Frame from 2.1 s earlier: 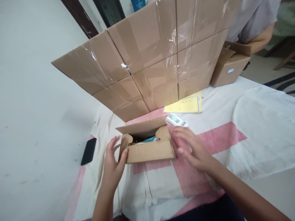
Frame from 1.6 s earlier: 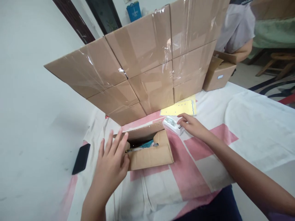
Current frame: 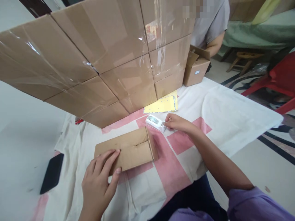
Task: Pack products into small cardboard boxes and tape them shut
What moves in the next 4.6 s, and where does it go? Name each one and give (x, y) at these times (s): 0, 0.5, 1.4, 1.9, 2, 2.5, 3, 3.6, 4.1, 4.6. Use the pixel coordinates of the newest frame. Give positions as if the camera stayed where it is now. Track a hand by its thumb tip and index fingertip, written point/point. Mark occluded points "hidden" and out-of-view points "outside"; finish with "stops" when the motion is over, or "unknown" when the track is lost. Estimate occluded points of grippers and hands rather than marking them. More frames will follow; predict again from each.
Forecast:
small cardboard box: (125, 152) (123, 152) (124, 152) (113, 160) (113, 160) (122, 156) (122, 154) (125, 152) (130, 149) hidden
strip of clear tape: hidden (165, 125) (167, 127) (134, 183) (136, 184) (113, 155) (117, 150) (120, 148) (123, 147) hidden
left hand: (117, 166)/(118, 152) (117, 166)/(119, 151) (119, 165)/(121, 152) (137, 191)/(128, 165) (131, 183)/(130, 185) (92, 171)/(93, 173) (101, 161)/(103, 165) (108, 153)/(106, 140) (104, 149)/(108, 141) (108, 179)/(112, 176)
right hand: (163, 126)/(166, 122) (165, 129)/(167, 130) (169, 132)/(175, 133) (136, 184)/(145, 194) (135, 193)/(141, 201) (134, 141)/(128, 137) (136, 141)/(128, 137) (137, 141)/(128, 137) (149, 158)/(137, 135) unknown

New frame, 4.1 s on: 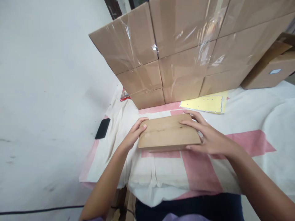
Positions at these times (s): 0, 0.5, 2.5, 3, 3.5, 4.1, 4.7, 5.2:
small cardboard box: (168, 132) hidden (264, 89) stops
small cardboard box: hidden hidden (130, 80) (129, 86) (125, 85) (105, 126) (175, 133) (168, 134)
red snack packet: (125, 96) (125, 96) (125, 96) (125, 96) (114, 109) (92, 136) (142, 134) (142, 134)
small blue-edged white label: hidden hidden (133, 89) (130, 91) (128, 92) (107, 134) hidden hidden
left hand: (147, 124)/(148, 119) (140, 150)/(142, 149) (128, 111)/(130, 112) (124, 84)/(118, 78) unknown

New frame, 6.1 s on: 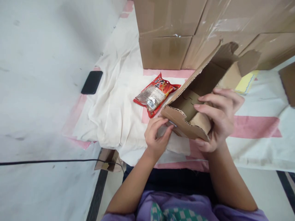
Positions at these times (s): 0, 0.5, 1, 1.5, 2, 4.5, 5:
small blue-edged white label: (171, 124) (171, 122) (170, 123) (169, 124) (185, 143) outside hidden
yellow label backing sheet: (245, 83) (245, 83) (245, 83) (245, 83) (245, 83) (245, 83) (225, 79)
left hand: (172, 126)/(169, 120) (170, 126)/(170, 122) (170, 125)/(168, 122) (166, 128)/(164, 127) (171, 143)/(168, 138) unknown
right hand: (197, 142)/(193, 109) (196, 140)/(191, 108) (198, 140)/(191, 108) (196, 139)/(190, 107) (201, 152)/(212, 129) (259, 79)/(259, 85) (227, 80)/(236, 79)

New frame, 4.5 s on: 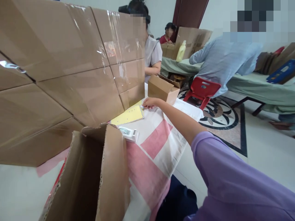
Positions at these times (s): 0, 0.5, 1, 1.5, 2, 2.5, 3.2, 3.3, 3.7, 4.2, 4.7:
small blue-edged white label: (142, 107) hidden hidden hidden (141, 119) (140, 123) stops
yellow label backing sheet: (129, 115) (128, 116) (130, 116) (131, 115) (132, 116) (132, 120) (131, 121) (131, 118) (133, 118) (127, 118) (135, 115)
right hand: (142, 107)/(144, 109) (131, 114)/(135, 110) (138, 120)/(142, 118) (139, 119)/(146, 115) (142, 115)/(145, 115) (136, 105)/(137, 102) (138, 116)/(137, 111) (139, 114)/(138, 109) (140, 108)/(137, 103) (132, 118)/(128, 114) (131, 116)/(128, 109)

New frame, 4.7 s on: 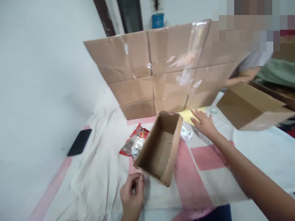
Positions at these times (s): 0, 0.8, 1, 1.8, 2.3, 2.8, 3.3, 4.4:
small cardboard box: (160, 147) (156, 151) (156, 153) (166, 160) (158, 164) (164, 192) outside outside
red snack packet: (135, 142) (136, 139) (121, 125) (155, 158) (159, 156) (160, 183) outside (163, 219)
left hand: (141, 175)/(140, 177) (137, 145)/(136, 142) (122, 134)/(118, 126) (154, 149)/(150, 143) outside/(139, 190) outside outside outside/(126, 202)
right hand: (190, 117)/(189, 110) (177, 137)/(174, 124) (177, 137)/(174, 123) (175, 141)/(174, 124) (183, 161)/(182, 141) (191, 186)/(193, 157) (205, 218)/(209, 190) (201, 207)/(192, 193)

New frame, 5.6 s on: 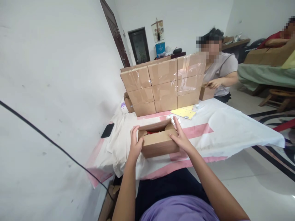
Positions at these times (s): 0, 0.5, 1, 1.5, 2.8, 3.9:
left hand: (141, 138)/(139, 127) (154, 142)/(151, 133) (153, 143)/(150, 133) (153, 142)/(150, 133) (152, 146)/(150, 132) (153, 142)/(151, 133)
right hand: (169, 133)/(174, 117) (184, 116)/(181, 117) (172, 118)/(174, 119) (173, 116)/(174, 118) (177, 122)/(179, 124) (179, 123)/(181, 126)

